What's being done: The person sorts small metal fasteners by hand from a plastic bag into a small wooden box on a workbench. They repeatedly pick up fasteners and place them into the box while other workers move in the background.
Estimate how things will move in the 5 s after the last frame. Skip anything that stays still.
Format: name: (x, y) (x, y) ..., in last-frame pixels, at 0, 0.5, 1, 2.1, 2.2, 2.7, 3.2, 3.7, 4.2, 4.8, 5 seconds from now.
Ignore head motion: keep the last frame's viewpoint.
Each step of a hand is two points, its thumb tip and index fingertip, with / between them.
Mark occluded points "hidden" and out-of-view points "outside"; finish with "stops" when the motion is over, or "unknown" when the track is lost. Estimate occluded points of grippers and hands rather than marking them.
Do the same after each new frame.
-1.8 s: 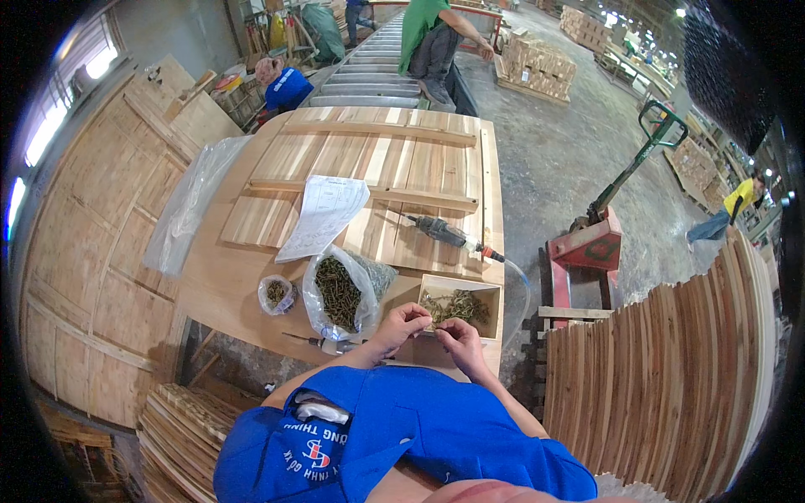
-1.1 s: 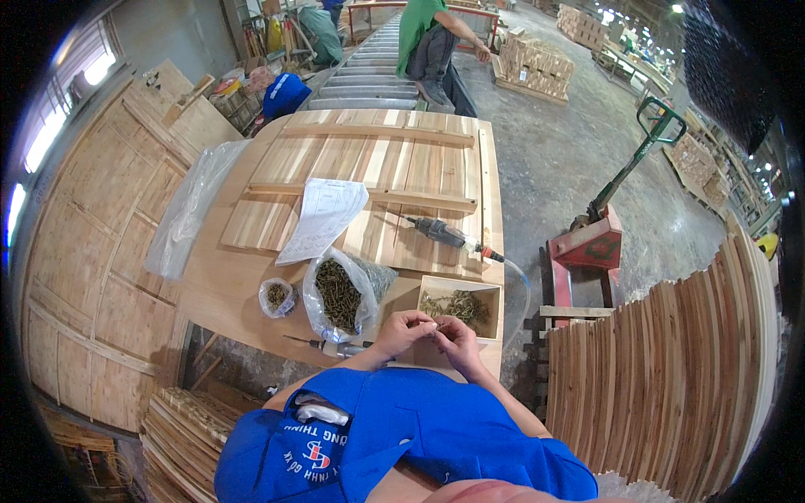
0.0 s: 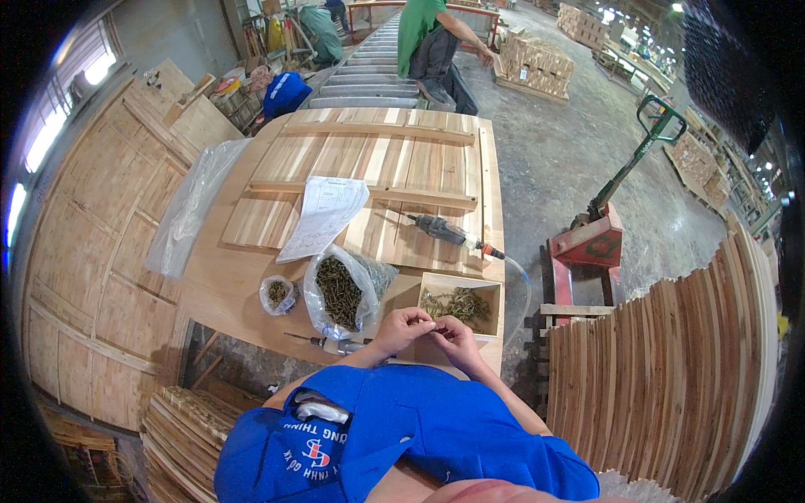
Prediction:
small metal screw: (434, 327) (456, 316) (456, 309) hidden hidden hidden hidden hidden hidden hidden hidden
small bunch of metal screws: hidden hidden hidden (339, 285) (352, 291) (409, 326) (406, 327) (408, 328) (412, 330) (416, 333) (418, 334)
left hand: (431, 325)/(431, 325) (390, 306)/(396, 298) (332, 279)/(330, 275) (346, 287)/(339, 293) (361, 293)/(357, 299) (411, 315)/(412, 323) (403, 318)/(411, 314) (407, 318)/(414, 315) (417, 318)/(420, 316) (419, 325)/(421, 323) (419, 325)/(421, 324)
right hand: (432, 333)/(433, 330) (463, 322)/(456, 316) (460, 312)/(464, 303) (461, 314)/(461, 311) (453, 318)/(453, 311) (433, 330)/(432, 326) (443, 323)/(443, 320) (444, 324)/(445, 320) (446, 326)/(447, 323) (439, 332)/(439, 328) (438, 332)/(438, 330)

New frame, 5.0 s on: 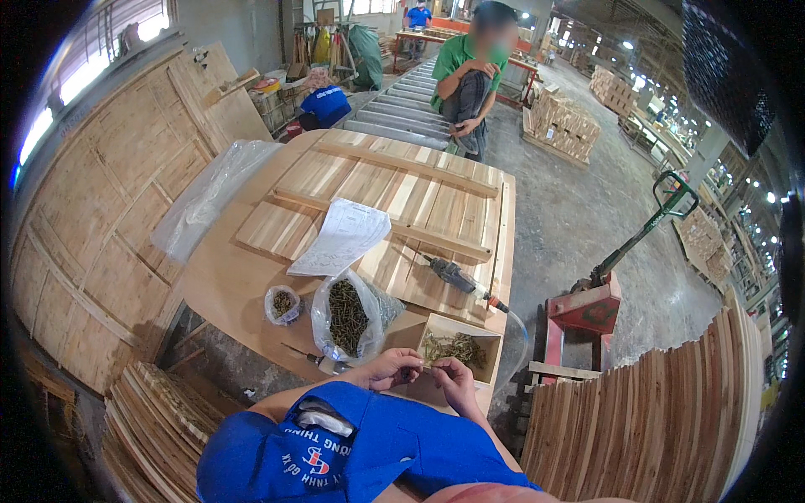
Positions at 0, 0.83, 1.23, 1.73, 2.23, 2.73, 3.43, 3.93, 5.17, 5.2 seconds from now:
small bunch of metal screws: (416, 370) (421, 359) (425, 364) (424, 365) (413, 355) (411, 364) (341, 368) (300, 347) (289, 332) (289, 331)
left hand: (419, 361)/(421, 360) (422, 356)/(422, 358) (423, 362)/(420, 364) (423, 363)/(419, 365) (415, 357)/(416, 356) (413, 359)/(418, 356) (345, 357)/(350, 356) (304, 335)/(309, 335) (301, 321)/(305, 322) (300, 320)/(305, 321)
right hand: (436, 371)/(435, 369) (431, 368)/(433, 359) (425, 372)/(433, 365) (423, 375)/(429, 370) (438, 366)/(443, 362) (432, 367)/(436, 361) (361, 339)/(357, 327) (344, 306)/(345, 290) (345, 315)/(350, 305) (346, 315)/(350, 306)

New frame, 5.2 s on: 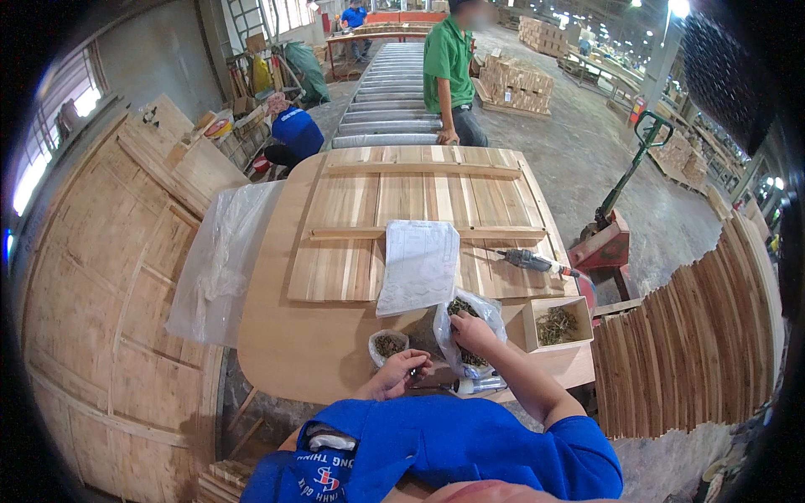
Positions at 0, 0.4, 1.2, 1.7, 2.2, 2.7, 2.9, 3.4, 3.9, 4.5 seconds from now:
small bunch of metal screws: (414, 372) (420, 365) (426, 372) (471, 375) (530, 363) hidden hidden hidden hidden hidden
small metal screw: hidden (464, 331) (450, 362) (483, 365) (544, 351) (551, 345) (550, 344) (556, 347) (556, 347) (563, 355)
left hand: (423, 356)/(426, 355) (428, 351)/(431, 351) (433, 356)/(435, 357) (473, 362)/(474, 361) (536, 352)/(536, 351) (546, 343)/(547, 346) (547, 340)/(545, 344) (556, 353)/(553, 351) (553, 349)/(551, 346) (562, 356)/(561, 354)
right hand: (456, 333)/(455, 322) (467, 333)/(464, 327) (455, 357)/(451, 357) (490, 368)/(487, 366) (552, 355)/(551, 354) (554, 348)/(554, 347) (553, 349)/(549, 340) (553, 357)/(549, 342) (560, 350)/(555, 349) (565, 351)/(561, 355)

